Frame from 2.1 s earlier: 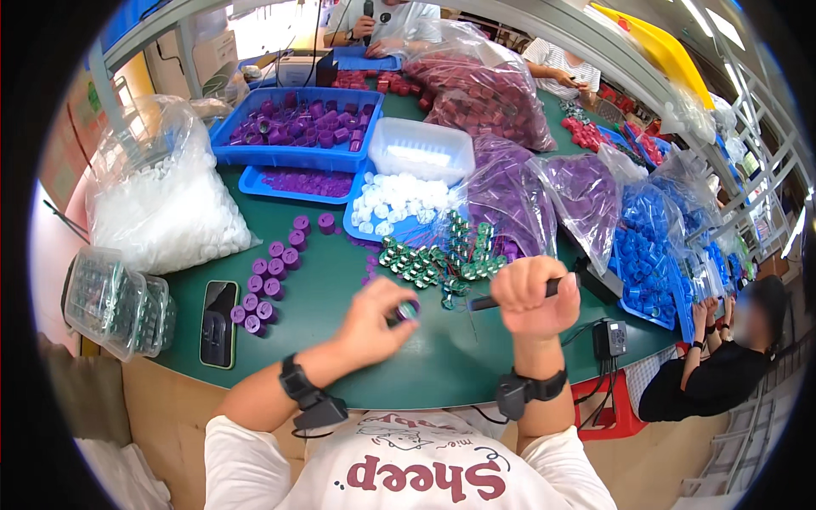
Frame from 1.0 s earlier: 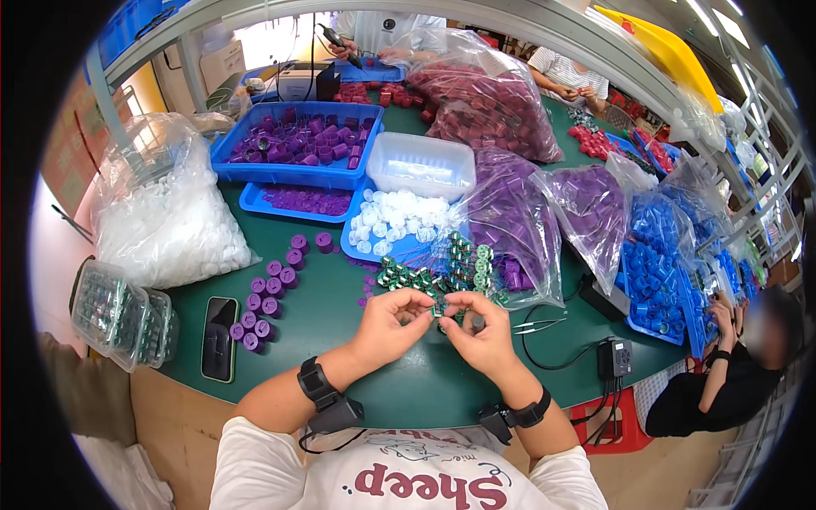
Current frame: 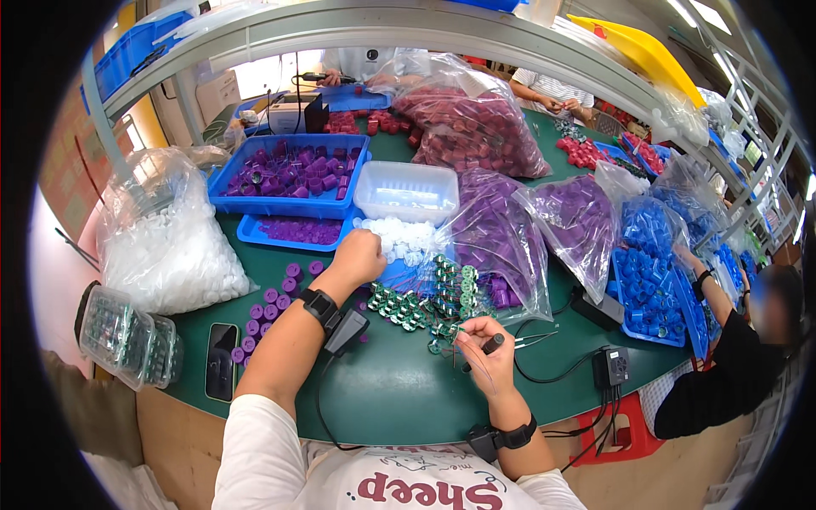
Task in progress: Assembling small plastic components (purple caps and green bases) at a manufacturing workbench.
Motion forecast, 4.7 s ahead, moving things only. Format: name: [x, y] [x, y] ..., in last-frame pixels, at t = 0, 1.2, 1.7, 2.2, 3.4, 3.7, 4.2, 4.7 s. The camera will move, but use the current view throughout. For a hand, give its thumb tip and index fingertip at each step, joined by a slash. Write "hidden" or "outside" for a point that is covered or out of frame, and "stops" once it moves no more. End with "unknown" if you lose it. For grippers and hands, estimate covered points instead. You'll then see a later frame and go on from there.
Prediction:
black rod-shaped pressing tool: [485, 351] [465, 358] [461, 359] [455, 367] [463, 371] [469, 375] [469, 379] [487, 364]
purple plastic cap: [315, 271] [315, 271] [315, 271] [315, 271] [399, 332] [420, 353] [433, 362] [462, 371]
small green wired circuit board: [450, 331] [428, 345] [430, 345] [427, 340] [430, 351] [437, 356] hidden hidden
left hand: [377, 258]/[372, 253] [413, 346]/[416, 334] [416, 353]/[418, 339] [416, 355]/[421, 337] [393, 339]/[397, 317] [413, 362]/[419, 338] [426, 377]/[433, 344] [454, 382]/[452, 364]
right hand: [458, 334]/[462, 330] [433, 350]/[436, 349] [431, 348]/[437, 352] [432, 347]/[437, 343] [439, 357]/[437, 355] [444, 361]/[441, 360] [454, 364]/[445, 363] [477, 362]/[460, 365]

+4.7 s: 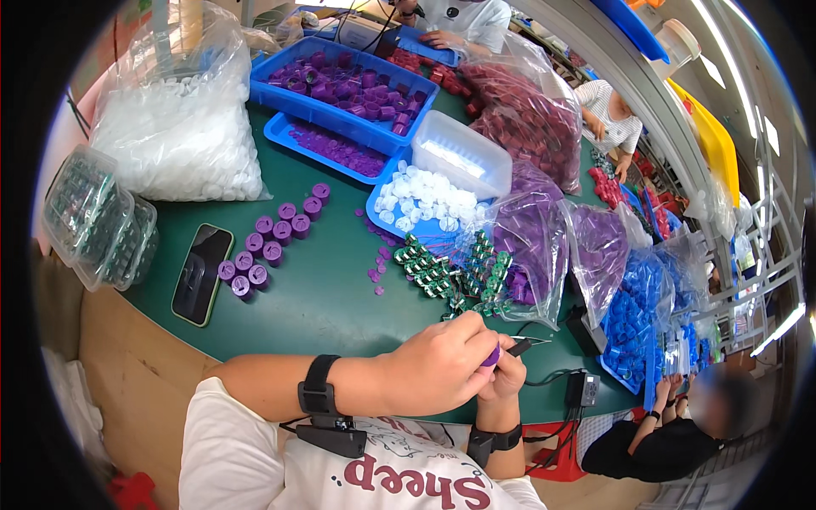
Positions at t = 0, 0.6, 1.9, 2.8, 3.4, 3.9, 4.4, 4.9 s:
black rod-shaped pressing tool: [509, 354] [513, 368] [512, 365] [521, 368] [431, 350] [429, 352] [478, 302] [495, 317]
purple plastic cap: [490, 356] [492, 368] [495, 379] [422, 353] hidden hidden [421, 183] hidden
small green wired circuit board: hidden hidden hidden [421, 353] hidden hidden [417, 183] hidden
left hand: [489, 366]/[495, 347] [489, 375]/[495, 357] [489, 386]/[497, 372] [420, 366]/[433, 344] [420, 369]/[418, 356] [417, 368]/[420, 350] [424, 206]/[425, 176] [454, 279]/[458, 266]
right hand: [498, 350]/[482, 349] [513, 368]/[491, 359] [511, 365]/[492, 364] [571, 369]/[520, 384] [458, 338]/[448, 359] [454, 339]/[442, 359] [463, 296]/[469, 290] [471, 295]/[469, 294]

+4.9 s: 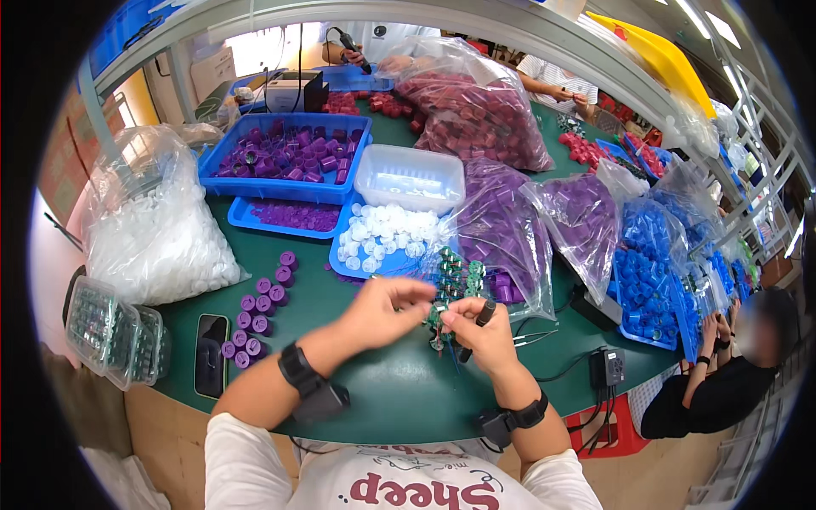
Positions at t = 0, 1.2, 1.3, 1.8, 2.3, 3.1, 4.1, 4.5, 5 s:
black rod-shaped pressing tool: [477, 329] [479, 351] [475, 354] [471, 360] [471, 356] [472, 361] [473, 370] [474, 377] [493, 363]
purple plastic cap: [287, 260] [287, 260] [287, 260] [287, 260] [287, 260] [287, 260] [378, 298] [427, 361] [455, 374]
small green wired circuit board: [439, 310] [440, 339] [437, 342] [437, 345] [434, 344] [438, 336] [445, 349] hidden hidden
white plastic disc insert: hidden [419, 320] [420, 328] [423, 341] [422, 341] [433, 336] [439, 347] hidden hidden
left hand: [425, 304]/[428, 290] [416, 320]/[419, 310] [417, 329]/[419, 318] [416, 347]/[425, 332] [418, 344]/[423, 327] [425, 352]/[432, 336] [370, 308]/[368, 283] [417, 375]/[425, 347] [456, 382]/[456, 363]
right hand: [446, 315]/[446, 313] [451, 337]/[450, 335] [445, 340]/[444, 337] [446, 345]/[448, 345] [440, 346]/[443, 347] [444, 346]/[448, 336] [459, 354]/[453, 349] [453, 364]/[446, 362] [476, 361]/[464, 361]

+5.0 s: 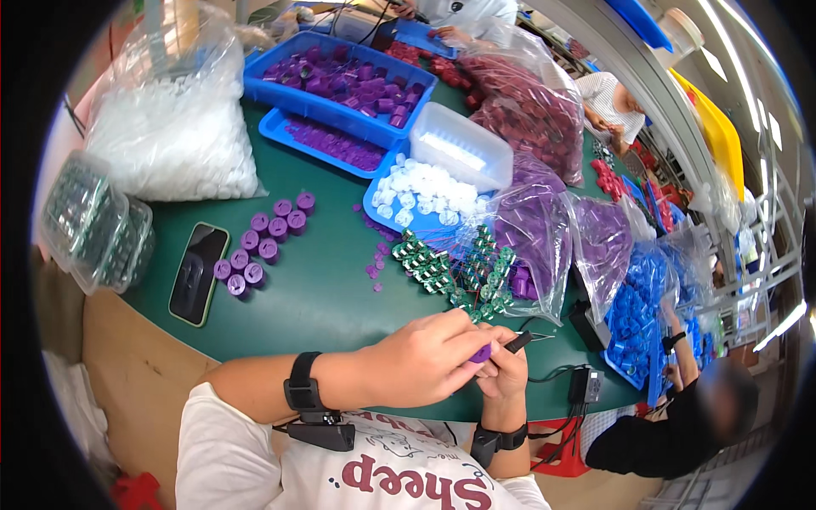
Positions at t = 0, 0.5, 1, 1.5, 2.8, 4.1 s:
black rod-shaped pressing tool: [509, 349] [513, 344] [517, 358] [521, 369] [435, 349] [524, 341]
purple plastic cap: [481, 352] [495, 364] [497, 374] hidden hidden [413, 163]
left hand: [480, 360]/[490, 340] [489, 369]/[493, 356] [487, 373]/[493, 359] [484, 368]/[481, 357] [423, 364]/[425, 350] [416, 176]/[398, 183]
right hand: [492, 344]/[481, 341] [505, 350]/[494, 348] [516, 362]/[500, 358] [500, 361]/[489, 356] [467, 351]/[457, 366] [565, 307]/[538, 332]

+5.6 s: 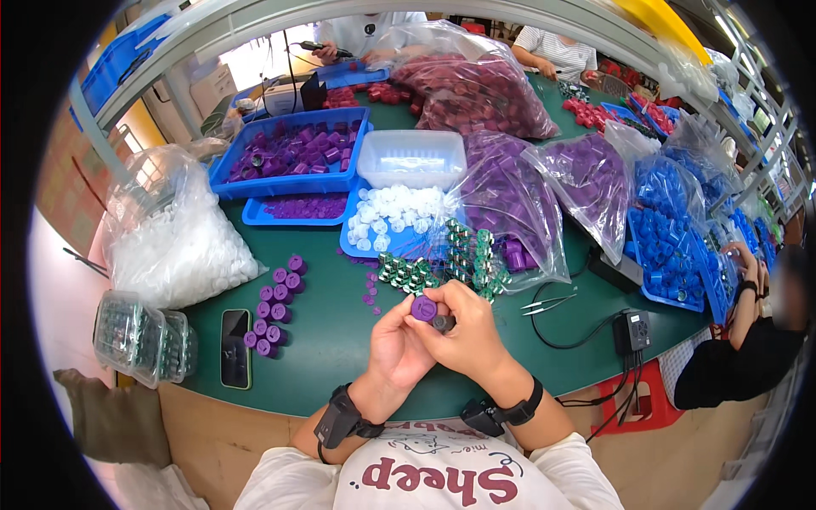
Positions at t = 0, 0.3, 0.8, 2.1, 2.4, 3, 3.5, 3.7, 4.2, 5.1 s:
black rod-shaped pressing tool: [442, 324] [440, 331] [459, 339] [425, 347] [488, 320] [479, 312] [498, 328] [487, 332] [502, 330] [486, 330]
purple plastic cap: [423, 307] [427, 313] [441, 319] hidden [432, 354] hidden hidden hidden hidden hidden
small green wired circuit board: hidden hidden hidden hidden hidden [459, 300] [447, 317] [447, 325] [454, 318] [454, 312]
left hand: [408, 295]/[431, 293] [413, 300]/[433, 300] [425, 303]/[447, 305] [440, 368]/[435, 351] [432, 363]/[431, 342] [375, 200]/[360, 170] [434, 323]/[443, 313] [435, 325]/[448, 312] [377, 227]/[370, 222] [430, 304]/[434, 304]
right hand: [413, 318]/[428, 298] [416, 322]/[433, 305] [426, 329]/[446, 311] [432, 335]/[454, 356] [516, 297]/[501, 328] [470, 312]/[469, 298] [460, 325]/[460, 300] [453, 324]/[450, 311] [467, 318]/[467, 315] [465, 312]/[464, 310]

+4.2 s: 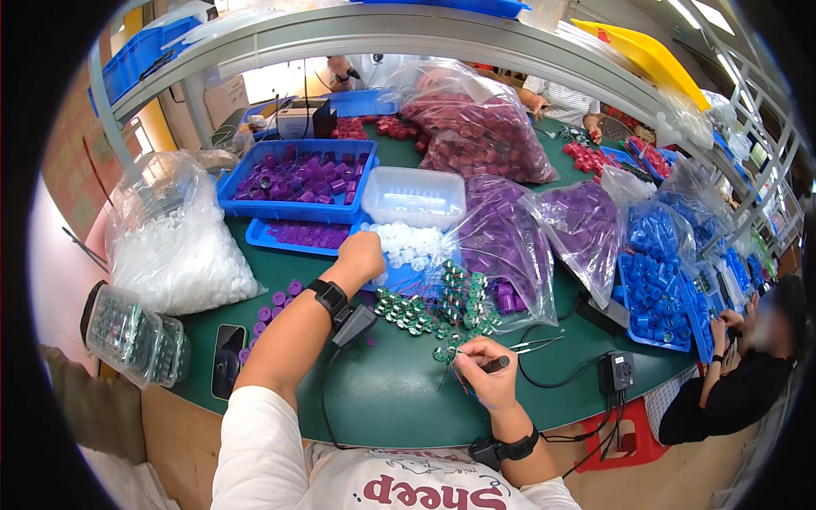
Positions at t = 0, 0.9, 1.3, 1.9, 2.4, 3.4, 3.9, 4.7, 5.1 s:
black rod-shaped pressing tool: [490, 368] [474, 367] [475, 368] [476, 362] [465, 364] [467, 381] [463, 383] [472, 381] [472, 376]
white plastic disc insert: hidden [430, 341] [426, 348] [433, 348] [431, 351] [442, 359] [439, 368] [451, 363] [447, 352]
left hand: [376, 261]/[370, 255] [423, 340]/[427, 340] [423, 347]/[429, 339] [430, 356]/[432, 346] [429, 359]/[433, 348] [430, 370]/[435, 359] [434, 370]/[436, 357] [426, 357]/[429, 329] [309, 292]/[292, 283]
right hand: [457, 355]/[458, 352] [455, 349]/[455, 348] [452, 350]/[453, 351] [444, 353]/[449, 356] [442, 353]/[450, 355] [459, 363]/[452, 362] [459, 368]/[453, 369] [467, 367]/[463, 366] [465, 359]/[460, 355]

